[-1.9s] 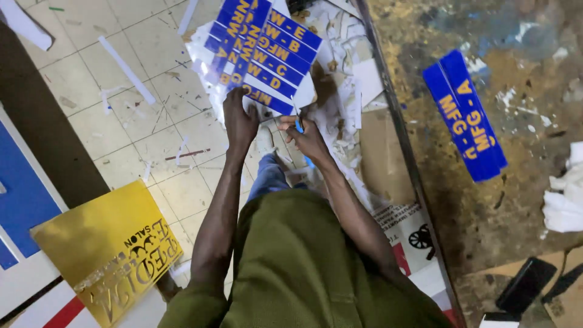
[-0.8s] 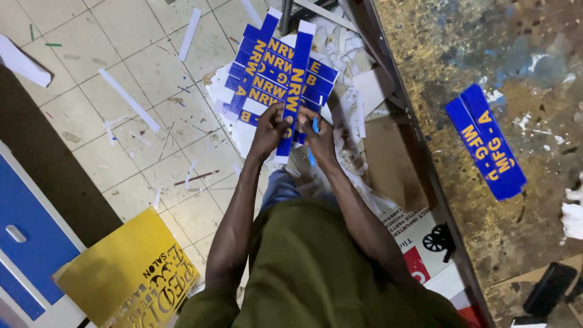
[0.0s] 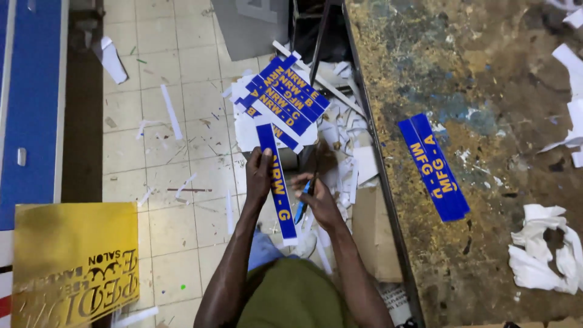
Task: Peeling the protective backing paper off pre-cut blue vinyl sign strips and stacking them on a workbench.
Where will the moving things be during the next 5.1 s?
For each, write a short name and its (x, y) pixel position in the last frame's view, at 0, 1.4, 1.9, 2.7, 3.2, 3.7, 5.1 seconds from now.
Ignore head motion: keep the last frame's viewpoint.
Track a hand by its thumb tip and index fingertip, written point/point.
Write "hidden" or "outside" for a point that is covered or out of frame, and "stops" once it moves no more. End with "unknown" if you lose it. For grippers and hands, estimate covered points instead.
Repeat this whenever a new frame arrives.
blue NRW - G sign strip: (277, 180) (190, 217) (236, 220) (238, 202) (235, 173) (222, 161) (220, 171)
blue-handled utility knife: (305, 195) (258, 175) (277, 177) (255, 177) (246, 206) (253, 233) (324, 202)
left hand: (270, 150)/(276, 158) (196, 177)/(204, 172) (246, 181)/(255, 175) (238, 148)/(253, 148) (220, 126)/(233, 124) (198, 122)/(209, 124) (201, 133)/(210, 129)
right hand: (295, 193)/(297, 176) (254, 171)/(250, 169) (276, 172)/(265, 174) (260, 166)/(252, 180) (246, 198)/(244, 211) (254, 226)/(260, 239) (321, 208)/(333, 188)

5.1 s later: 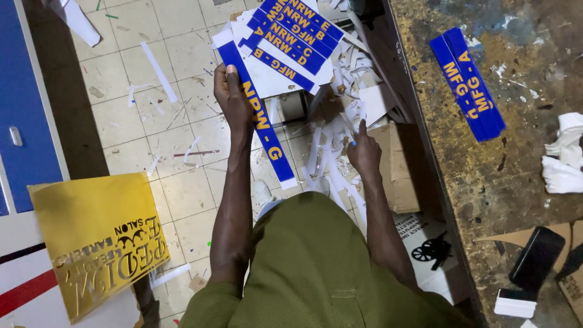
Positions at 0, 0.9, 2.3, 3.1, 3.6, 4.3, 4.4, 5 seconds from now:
blue NRW - G sign strip: (256, 109) (283, 112) (299, 138) (282, 119) (273, 114) (260, 114) (255, 113) (257, 107)
blue-handled utility knife: (353, 138) (308, 148) (328, 72) (296, 127) (300, 159) (306, 172) (309, 177) (322, 153)
left hand: (230, 67)/(239, 62) (275, 82)/(291, 73) (305, 72)/(309, 77) (274, 60)/(284, 65) (257, 59)/(265, 68) (237, 76)/(244, 74) (229, 77)/(236, 74) (223, 69)/(231, 78)
right hand: (352, 145)/(361, 123) (286, 142)/(290, 134) (337, 63)/(323, 84) (301, 114)/(298, 139) (301, 145)/(303, 167) (307, 160)/(307, 179) (308, 164)/(309, 183) (300, 153)/(297, 129)

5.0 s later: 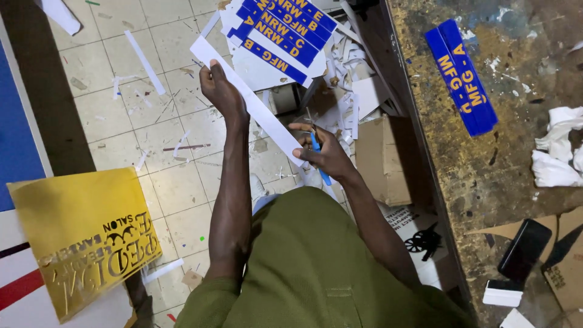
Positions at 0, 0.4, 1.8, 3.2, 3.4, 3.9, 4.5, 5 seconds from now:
blue NRW - G sign strip: (250, 102) (244, 82) (218, 109) (233, 113) (233, 116) stops
blue-handled utility knife: (317, 149) (325, 139) (334, 130) (322, 128) stops
left hand: (213, 61)/(222, 71) (276, 104)/(279, 101) (269, 109)/(276, 92) (297, 130)/(290, 119) (295, 134)/(288, 123) stops
right hand: (294, 150)/(291, 125) (304, 146)/(299, 111) (312, 123)/(319, 109) (328, 124)/(320, 127) (328, 123)/(316, 131) (329, 126)/(319, 135) stops

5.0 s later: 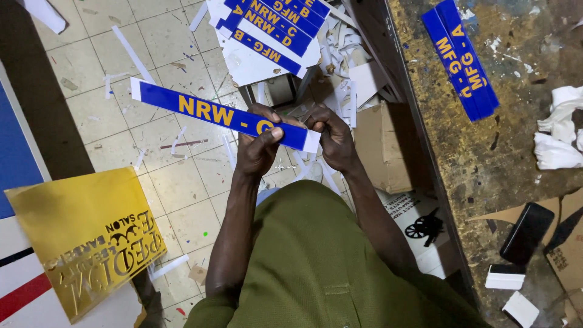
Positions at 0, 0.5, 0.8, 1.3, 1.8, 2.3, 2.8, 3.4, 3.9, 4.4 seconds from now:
blue NRW - G sign strip: (226, 116) (224, 118) (225, 117) (230, 112) (230, 112) (230, 107) (214, 95) (211, 105) (230, 116) (236, 113)
blue-handled utility knife: (314, 126) (315, 127) (315, 126) (315, 129) (314, 136) (313, 139) (313, 149) (319, 149) (319, 124) (319, 122)
left hand: (283, 130)/(276, 119) (282, 131)/(276, 121) (284, 129)/(276, 118) (286, 124)/(278, 114) (280, 120)/(274, 109) (284, 111)/(276, 100) (268, 90)/(259, 81) (288, 99)/(276, 91) (284, 109)/(274, 101) (285, 111)/(276, 103)
right hand: (320, 122)/(310, 131) (320, 124)/(310, 133) (319, 121)/(311, 130) (322, 116)/(313, 127) (314, 112)/(305, 119) (309, 121)/(304, 117) (318, 132)/(307, 134) (313, 141)/(315, 118) (316, 116)/(311, 104) (317, 114)/(309, 107)

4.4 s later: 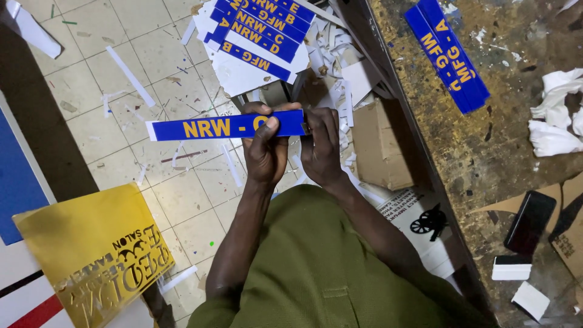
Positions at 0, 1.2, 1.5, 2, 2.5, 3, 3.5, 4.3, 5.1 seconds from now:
blue NRW - G sign strip: (225, 127) (232, 124) (221, 122) (208, 114) (213, 71) (241, 83) (251, 88) (244, 79) (212, 63)
blue-handled utility knife: (307, 129) (311, 123) (332, 113) (336, 122) (305, 146) (274, 115) (271, 97) (273, 120) (302, 163)
left hand: (273, 121)/(264, 113) (280, 123)/(271, 114) (271, 123)/(263, 114) (274, 125)/(266, 113) (241, 104)/(239, 87) (238, 104)/(266, 104) (249, 102)/(272, 114) (242, 92)/(266, 104) (214, 80)/(235, 75)
right hand: (304, 122)/(296, 115) (307, 114)/(294, 94) (317, 111)/(324, 89) (315, 117)/(315, 117) (302, 120)/(305, 130) (279, 93)/(271, 111) (272, 80)/(269, 90) (274, 103)/(272, 111) (306, 151)/(288, 157)

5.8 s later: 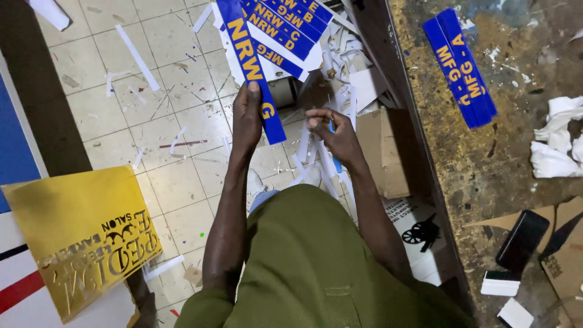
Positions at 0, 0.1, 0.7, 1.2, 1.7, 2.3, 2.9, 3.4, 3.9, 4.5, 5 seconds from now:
blue NRW - G sign strip: (251, 62) (256, 62) (263, 65) (272, 72) (272, 72) (263, 79) (244, 96) (270, 120) (298, 111) (303, 81) (292, 72)
blue-handled utility knife: (332, 137) (325, 136) (315, 139) (319, 147) (321, 147) (315, 147) (337, 135) (363, 109) (345, 82) (318, 80) (306, 101)
left hand: (254, 85)/(269, 83) (260, 88)/(276, 85) (274, 89)/(284, 84) (283, 94)/(285, 90) (276, 96)/(285, 96) (271, 94)/(279, 92) (255, 95)/(253, 91) (202, 120)/(218, 114) (282, 136)/(288, 134) (292, 102)/(304, 102) (282, 87)/(295, 89)
right hand: (310, 123)/(307, 112) (300, 126)/(297, 116) (290, 138)/(291, 132) (297, 141)/(296, 139) (297, 143)/(296, 138) (291, 147)/(292, 144) (316, 130)/(317, 122) (344, 96)/(346, 94) (341, 53)/(344, 43) (325, 56)/(313, 76) (309, 79)/(300, 101)

